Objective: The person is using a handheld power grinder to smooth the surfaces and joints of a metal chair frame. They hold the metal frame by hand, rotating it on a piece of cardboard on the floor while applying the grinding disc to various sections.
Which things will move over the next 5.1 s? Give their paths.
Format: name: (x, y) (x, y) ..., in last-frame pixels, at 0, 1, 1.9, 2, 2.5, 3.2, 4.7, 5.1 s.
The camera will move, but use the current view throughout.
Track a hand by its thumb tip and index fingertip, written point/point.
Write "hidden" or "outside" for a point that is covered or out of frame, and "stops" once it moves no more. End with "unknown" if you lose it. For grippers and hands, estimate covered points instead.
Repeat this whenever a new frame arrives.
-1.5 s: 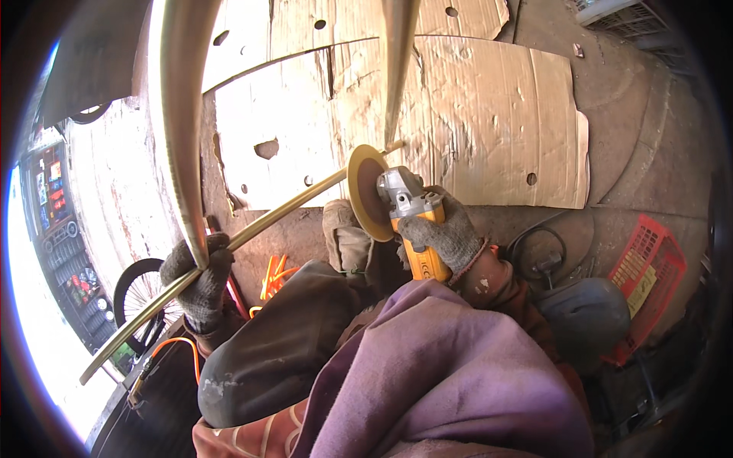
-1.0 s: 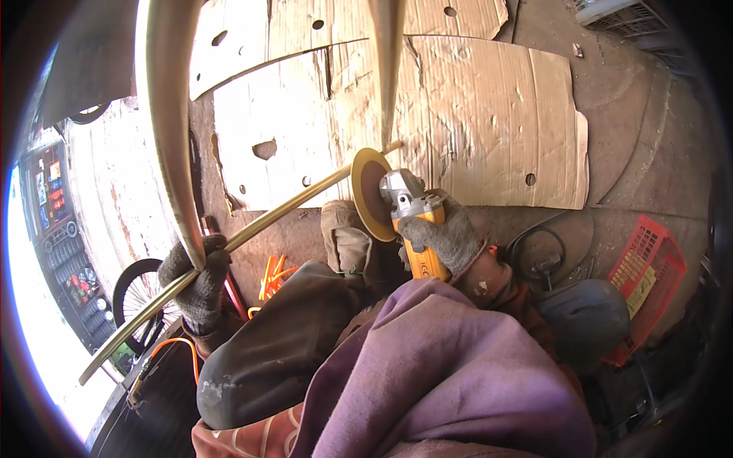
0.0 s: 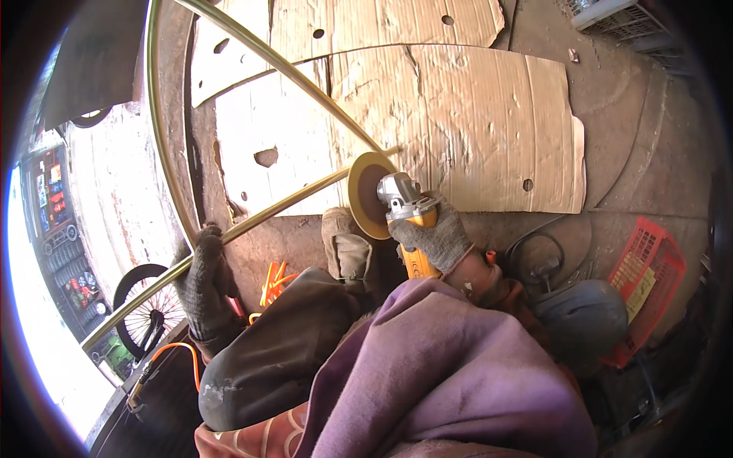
orange angle grinder: (407, 211) (411, 205) (419, 201) (418, 198) (408, 207) (360, 239) (342, 259) (486, 207)
gold metal tube chair frame: (277, 208) (254, 181) (255, 178) (260, 180) (243, 193) (238, 189) (242, 218) (198, 144)
left hand: (209, 238)/(216, 232) (201, 187)/(204, 186) (201, 182)/(202, 183) (200, 185)/(204, 187) (206, 196)/(214, 199) (188, 220)/(213, 189) unknown
right hand: (391, 224)/(407, 205) (395, 222)/(412, 202) (399, 219)/(421, 196) (399, 216)/(423, 193) (389, 229)/(409, 201) (343, 279)/(357, 221) (337, 304)/(350, 240) (468, 217)/(487, 196)

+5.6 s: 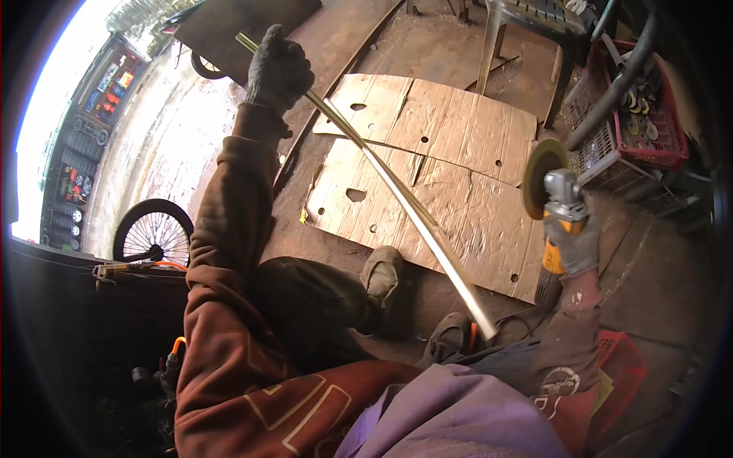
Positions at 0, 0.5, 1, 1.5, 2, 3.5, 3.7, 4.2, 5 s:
orange angle grinder: (561, 208) (442, 229) (427, 223) (428, 221) (427, 222) (439, 214) (433, 210) (436, 214) (540, 187)
gold metal tube chair frame: (387, 177) (386, 151) (399, 152) (406, 152) (408, 155) (394, 156) (395, 153) (399, 156) (399, 144)
left hand: (277, 27)/(287, 50) (301, 5)/(300, 40) outside/(310, 25) outside/(317, 26) outside/(312, 27) (304, 3)/(294, 48) (305, 2)/(296, 46) (309, 2)/(299, 46) (392, 89)/(394, 97)
right hand: (548, 216)/(565, 192) (454, 252)/(456, 211) (440, 239)/(440, 203) (442, 236)/(443, 203) (442, 238)/(444, 202) (449, 234)/(452, 192) (439, 231)/(444, 186) (443, 231)/(447, 191) (517, 196)/(537, 176)

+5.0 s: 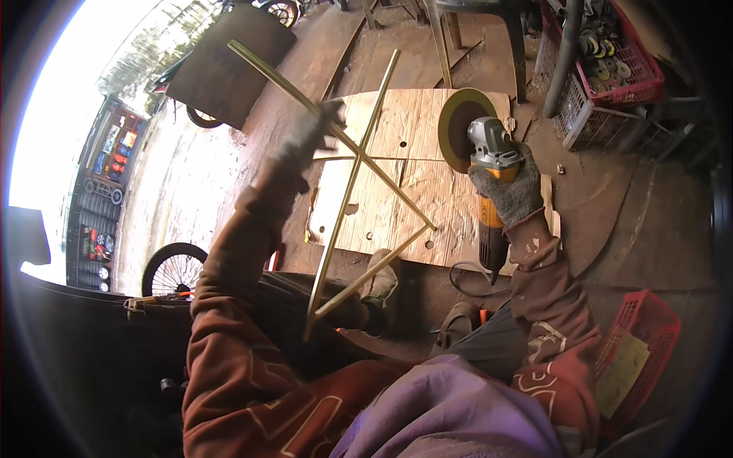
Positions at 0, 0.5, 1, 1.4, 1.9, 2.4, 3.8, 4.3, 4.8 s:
orange angle grinder: (495, 158) (514, 148) (511, 154) (451, 236) (401, 228) (399, 225) (400, 213) (396, 209) (394, 218)
gold metal tube chair frame: (360, 155) (341, 180) (328, 181) (351, 174) (361, 155) (356, 156) (339, 153) (332, 154) (329, 154)
left hand: (340, 109)/(347, 115) (339, 194)/(359, 202) (206, 120)/(306, 125) (331, 156)/(338, 139) (345, 176)/(347, 167) (344, 182)/(344, 168) (304, 145)/(307, 149) (286, 149)/(289, 146) (277, 148)/(287, 149)
right hand: (471, 172)/(492, 148) (498, 157)/(522, 140) (503, 164)/(520, 145) (451, 266)/(456, 222) (402, 257)/(422, 214) (390, 250)/(412, 210) (392, 238)/(408, 208) (385, 232)/(399, 212) (385, 240)/(398, 220)

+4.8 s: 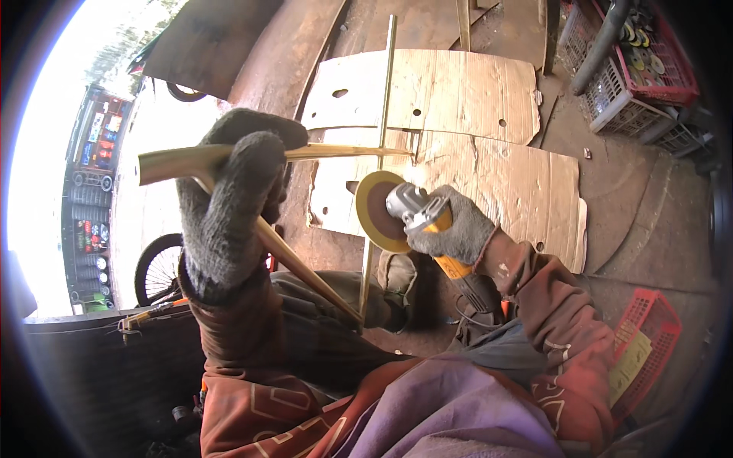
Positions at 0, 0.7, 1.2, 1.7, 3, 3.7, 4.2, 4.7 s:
orange angle grinder: (421, 211) (691, 257) (493, 262) (461, 184) (485, 221) (492, 244) (497, 250) (523, 262)
gold metal tube chair frame: (360, 151) (339, 179) (395, 174) (457, 141) (542, 218) (572, 232) (580, 226) (567, 229)
left hand: (272, 148)/(286, 141) outside outside outside/(408, 7) outside/(537, 15) (574, 83)/(531, 55) (508, 77)/(523, 62) (479, 69)/(510, 52)
right hand: (413, 241)/(424, 211) (695, 268)/(704, 187) (490, 310)/(525, 233) (469, 225)/(489, 165) (483, 269)/(515, 197) (480, 287)/(520, 230) (484, 295)/(526, 238) (501, 302)/(541, 254)

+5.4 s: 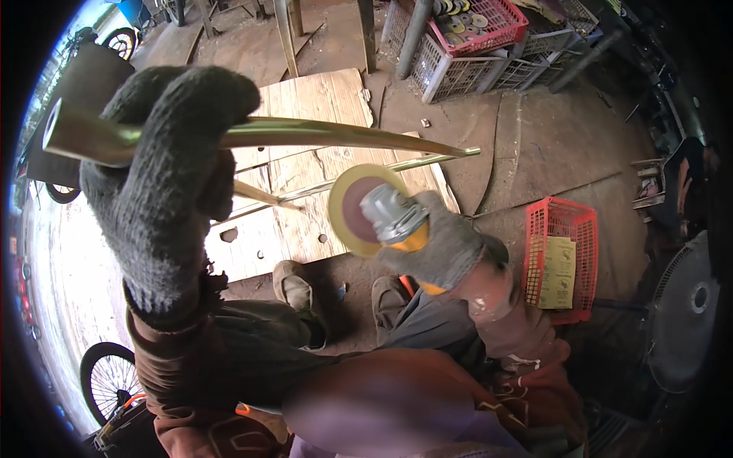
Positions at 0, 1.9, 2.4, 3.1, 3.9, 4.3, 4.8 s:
orange angle grinder: (397, 219) (286, 229) (291, 224) (288, 294) (295, 218) (299, 209) (340, 194)
gold metal tube chair frame: (315, 134) (202, 251) (218, 282) (204, 252) (228, 185) (238, 178) (258, 168)
left hand: (216, 121)/(226, 86) outside/(177, 9) (190, 13)/(194, 8) (217, 6)/(206, 8) outside/(188, 5) outside/(211, 1) outside
right hand: (386, 255)/(415, 210) (302, 272)/(286, 221) (306, 265)/(294, 212) (304, 321)/(277, 308) (295, 261)/(302, 216) (298, 246)/(304, 208) (332, 221)/(339, 198)

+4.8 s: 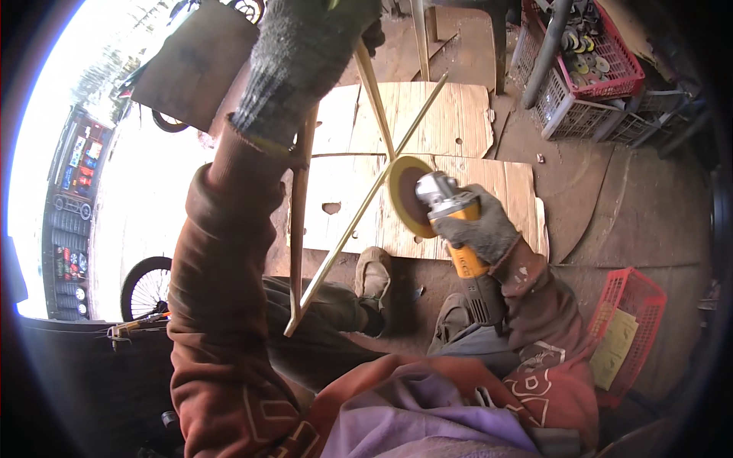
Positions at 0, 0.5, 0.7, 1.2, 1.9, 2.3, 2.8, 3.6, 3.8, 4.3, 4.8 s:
orange angle grinder: (450, 203) (521, 218) (579, 220) (458, 258) (437, 250) (421, 237) (419, 252) (382, 274) (392, 232) (391, 250) (397, 265)
gold metal tube chair frame: (391, 157) (386, 151) (384, 156) (365, 191) (361, 187) (361, 189) (360, 179) (341, 174) (339, 175) (336, 178) (333, 177)
left hand: outside (352, 16)/(343, 7) (349, 2)/(326, 7) (391, 20)/(385, 37) (454, 39)/(435, 64) (458, 34)/(429, 57) (375, 1)/(381, 7) (239, 18)/(258, 33) (236, 27)/(257, 39) (247, 26)/(264, 32) (268, 12)/(283, 16)
right hand: (436, 224)/(448, 206) (536, 207)/(519, 200) (606, 216)/(571, 198) (463, 295)/(467, 242) (441, 286)/(451, 237) (419, 277)/(441, 224) (416, 293)/(433, 241) (379, 298)/(372, 278) (389, 264)/(398, 232) (395, 285)/(404, 238) (402, 293)/(398, 261)

